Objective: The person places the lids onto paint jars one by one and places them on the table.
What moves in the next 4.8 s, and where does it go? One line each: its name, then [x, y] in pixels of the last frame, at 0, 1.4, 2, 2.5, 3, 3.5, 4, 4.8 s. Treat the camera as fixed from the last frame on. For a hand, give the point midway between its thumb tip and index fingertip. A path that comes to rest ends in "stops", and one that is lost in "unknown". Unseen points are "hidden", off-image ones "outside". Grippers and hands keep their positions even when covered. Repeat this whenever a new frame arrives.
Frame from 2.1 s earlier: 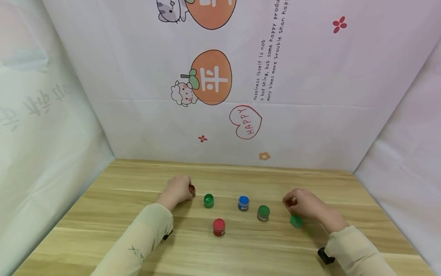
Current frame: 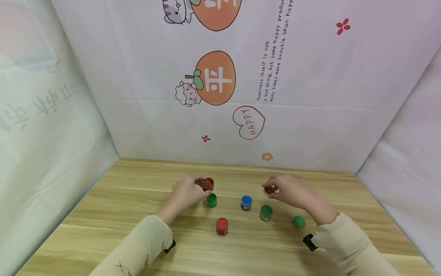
reddish-brown paint jar: [208, 185] [232, 194] [232, 196] [232, 196] [234, 197] [235, 197] stops
reddish-brown jar lid: [270, 189] [237, 188] [236, 191] [237, 191] [239, 192] stops
left hand: [214, 187] [240, 196] [241, 199] [243, 199] stops
right hand: [269, 193] [240, 192] [238, 196] [238, 195] [237, 190] [240, 199] [243, 200] [244, 197]

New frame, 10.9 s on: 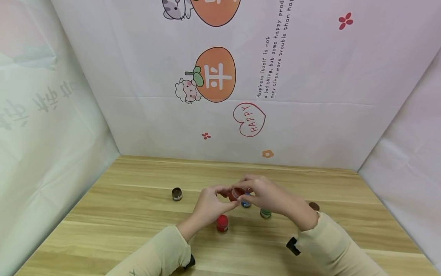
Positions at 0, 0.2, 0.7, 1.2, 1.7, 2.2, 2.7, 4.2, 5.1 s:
reddish-brown paint jar: [234, 195] [233, 195] [238, 195] [245, 204] [250, 216] [251, 221] stops
reddish-brown jar lid: [238, 192] [237, 192] [241, 191] [247, 200] [251, 213] [251, 218] stops
dark brown paint jar: [177, 194] [177, 194] [177, 194] [177, 194] [177, 194] [177, 194] [176, 194] [185, 189] [192, 190]
left hand: [243, 198] [242, 196] [230, 186] [203, 181] [185, 181] [183, 194] [184, 196] [192, 189] [199, 191]
right hand: [239, 194] [238, 193] [242, 192] [248, 203] [251, 218] [252, 223] [252, 223] [310, 204] [314, 204]

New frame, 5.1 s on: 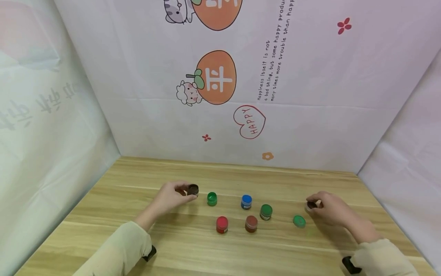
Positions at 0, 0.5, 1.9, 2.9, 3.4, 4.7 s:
dark brown paint jar: [193, 191] [201, 192] [230, 201] [235, 204] stops
dark brown jar lid: [311, 205] [299, 195] [243, 193] [239, 200] stops
left hand: [199, 192] [207, 193] [236, 203] [243, 208] stops
right hand: [314, 206] [300, 197] [244, 195] [240, 204] stops

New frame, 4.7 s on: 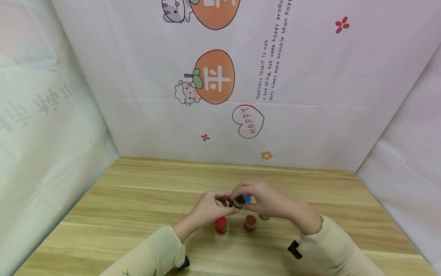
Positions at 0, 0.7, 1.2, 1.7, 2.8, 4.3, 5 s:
dark brown paint jar: [236, 203] [234, 204] [235, 203] [234, 203] [234, 202] [215, 203] [203, 213]
dark brown jar lid: [240, 200] [239, 199] [239, 200] [239, 198] [238, 197] [216, 199] [204, 210]
left hand: [243, 205] [245, 207] [242, 205] [244, 204] [243, 203] [222, 204] [209, 215]
right hand: [241, 204] [237, 198] [239, 204] [237, 198] [237, 198] [255, 196] [285, 209]

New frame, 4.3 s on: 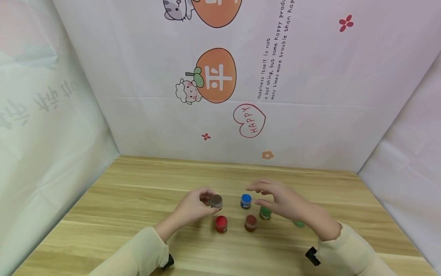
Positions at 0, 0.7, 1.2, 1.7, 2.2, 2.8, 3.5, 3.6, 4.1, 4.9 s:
dark brown paint jar: [216, 203] [204, 212] [204, 215] stops
dark brown jar lid: [216, 199] [205, 209] [204, 212] [204, 212] [204, 212] [204, 212] [204, 212] [204, 212] [204, 212] hidden
bright green paint jar: hidden [212, 198] [212, 198] [212, 198] [212, 198] [210, 192] [211, 190] [213, 190] [223, 195] [229, 198]
bright green jar lid: [299, 223] [299, 223] [298, 219] [298, 219] [297, 218] [288, 207] [264, 194] [260, 193] [238, 190] [233, 194]
left hand: [223, 204] [210, 215] [209, 218] [211, 202] [216, 199] [215, 194] [217, 191] [219, 192] [229, 196] [236, 199]
right hand: [256, 196] [286, 209] [299, 220] [300, 222] [299, 220] [291, 209] [266, 196] [261, 195] [241, 192] [235, 197]

